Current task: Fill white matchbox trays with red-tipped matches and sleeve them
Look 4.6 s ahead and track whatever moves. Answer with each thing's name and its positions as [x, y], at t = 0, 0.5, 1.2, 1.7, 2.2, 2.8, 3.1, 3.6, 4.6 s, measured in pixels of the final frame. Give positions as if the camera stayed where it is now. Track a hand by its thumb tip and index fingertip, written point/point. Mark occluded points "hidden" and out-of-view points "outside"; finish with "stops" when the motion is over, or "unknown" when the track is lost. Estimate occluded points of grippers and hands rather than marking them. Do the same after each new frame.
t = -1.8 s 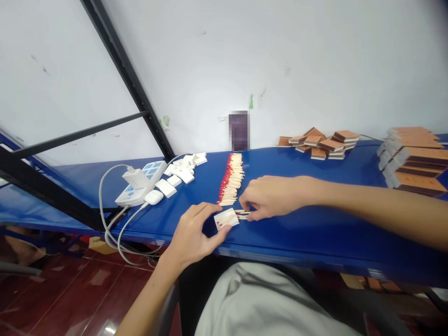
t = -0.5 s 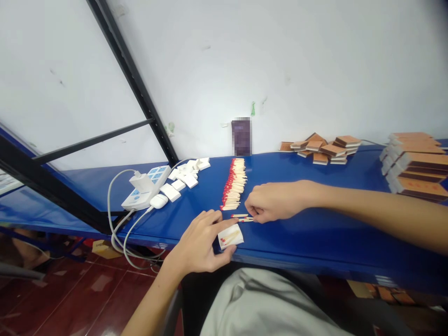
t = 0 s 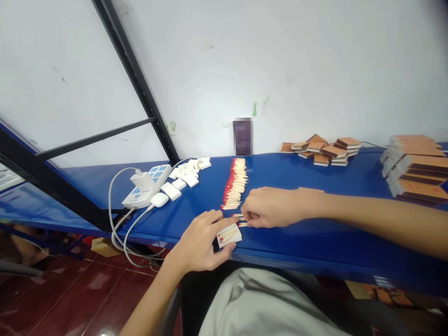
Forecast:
small bunch of red-tipped matches: [242, 221] [240, 219] [249, 218] [244, 218] [239, 215] [240, 213] [234, 226] [232, 229] [229, 228]
left hand: [231, 245]/[239, 220] [237, 252]/[236, 223] [236, 249]/[236, 227] [237, 249]/[235, 229] [237, 247]/[235, 229] [239, 241]/[232, 230] [239, 238]/[230, 232] [238, 238]/[227, 232] [236, 235]/[231, 224]
right hand: [254, 222]/[260, 229] [242, 222]/[244, 218] [259, 220]/[261, 219] [253, 220]/[260, 222] [250, 216]/[249, 220] [247, 216]/[250, 220] [238, 230]/[239, 234] [238, 232]/[236, 239] [237, 230]/[242, 235]

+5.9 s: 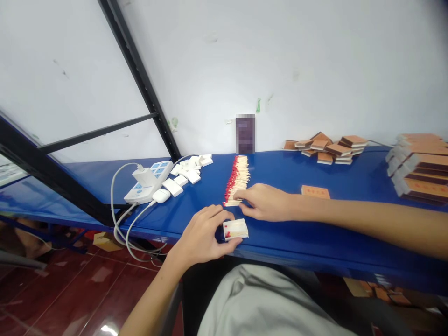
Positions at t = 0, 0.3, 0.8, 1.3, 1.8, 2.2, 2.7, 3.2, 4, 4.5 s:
left hand: [239, 238]/[234, 226] [228, 221]/[228, 212] [218, 210]/[224, 205] [221, 212]/[225, 205] [221, 212]/[226, 205] [220, 211]/[225, 206] stops
right hand: [243, 206]/[238, 205] [242, 208]/[229, 205] [241, 209]/[228, 209] [241, 210]/[228, 211] [241, 210]/[229, 212] [240, 210]/[230, 213] [240, 211]/[228, 211] [240, 210]/[229, 210] [240, 210]/[232, 212] [240, 209]/[232, 213]

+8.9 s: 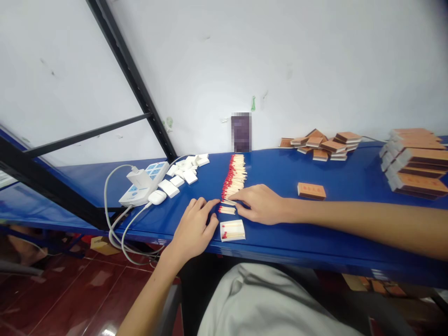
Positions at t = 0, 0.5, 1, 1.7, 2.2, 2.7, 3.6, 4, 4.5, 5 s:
left hand: [215, 212]/[221, 201] [215, 212]/[221, 201] [213, 214]/[223, 199] [212, 213]/[219, 205] [213, 212]/[219, 207] [213, 214]/[220, 205] [220, 214]/[224, 206] [221, 213]/[224, 208] [221, 213]/[224, 213] [221, 212]/[223, 215]
right hand: [237, 205]/[229, 203] [238, 206]/[229, 205] [238, 207]/[229, 207] [238, 206]/[228, 206] [239, 207]/[230, 205] [237, 205]/[231, 207] [232, 211]/[232, 211] [232, 212]/[230, 215] [231, 210]/[233, 213] [237, 208]/[238, 209]

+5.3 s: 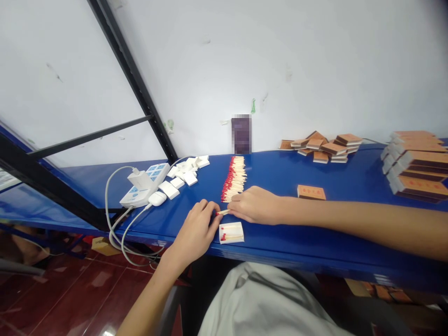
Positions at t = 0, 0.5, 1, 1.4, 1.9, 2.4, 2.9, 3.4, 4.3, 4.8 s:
small bunch of red-tipped matches: [224, 212] [225, 211] [225, 211] [225, 210] [224, 209] [231, 226] [232, 229] [234, 230] stops
left hand: [221, 214]/[222, 217] [221, 212]/[220, 219] [221, 212]/[220, 220] [221, 212]/[220, 220] [218, 214]/[218, 222] [226, 230]/[222, 241] [227, 240]/[224, 222] [226, 235]/[228, 230] [220, 215]/[227, 218] [211, 206]/[221, 207]
right hand: [232, 211]/[238, 212] [231, 212]/[234, 211] [231, 212]/[234, 211] [232, 211]/[235, 211] [231, 211]/[237, 212] [242, 231]/[252, 235] [241, 231]/[248, 229] [240, 241]/[246, 234] [244, 237]/[251, 226] [240, 236]/[252, 226]

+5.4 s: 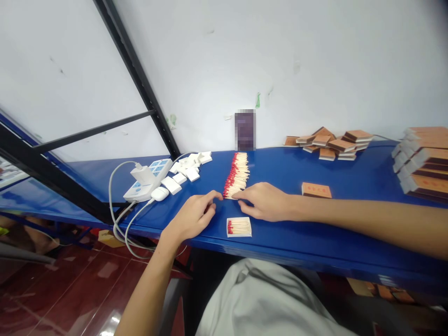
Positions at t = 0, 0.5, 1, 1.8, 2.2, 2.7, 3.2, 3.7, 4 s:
left hand: [214, 203]/[224, 201] [220, 203]/[226, 199] [223, 204]/[226, 208] [223, 208]/[228, 198] [220, 209]/[228, 199] [219, 209]/[230, 200] [218, 207]/[227, 202] [214, 203]/[221, 198] [214, 203]/[222, 200]

